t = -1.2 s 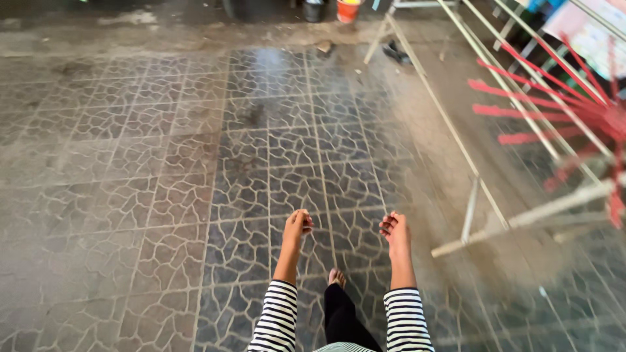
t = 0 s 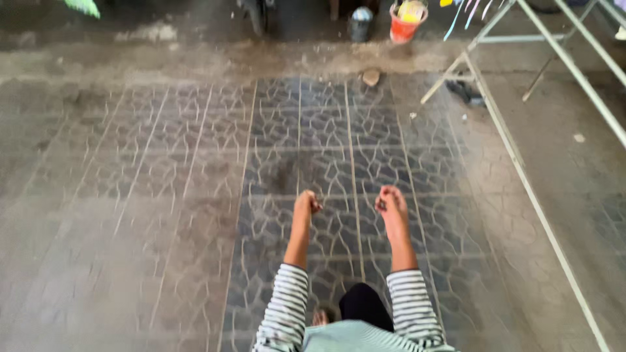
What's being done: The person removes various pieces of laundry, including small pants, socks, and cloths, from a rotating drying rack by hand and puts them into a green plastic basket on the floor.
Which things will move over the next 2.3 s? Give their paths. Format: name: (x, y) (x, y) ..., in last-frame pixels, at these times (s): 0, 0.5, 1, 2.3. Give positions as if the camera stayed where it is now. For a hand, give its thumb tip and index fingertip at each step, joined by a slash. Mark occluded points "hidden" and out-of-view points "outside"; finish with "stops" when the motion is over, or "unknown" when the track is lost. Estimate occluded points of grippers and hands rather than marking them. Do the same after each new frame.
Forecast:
left hand: (306, 191)/(314, 200) (304, 128)/(310, 134) (307, 68)/(310, 72) outside
right hand: (386, 196)/(384, 192) (376, 103)/(378, 101) (377, 38)/(381, 37) outside

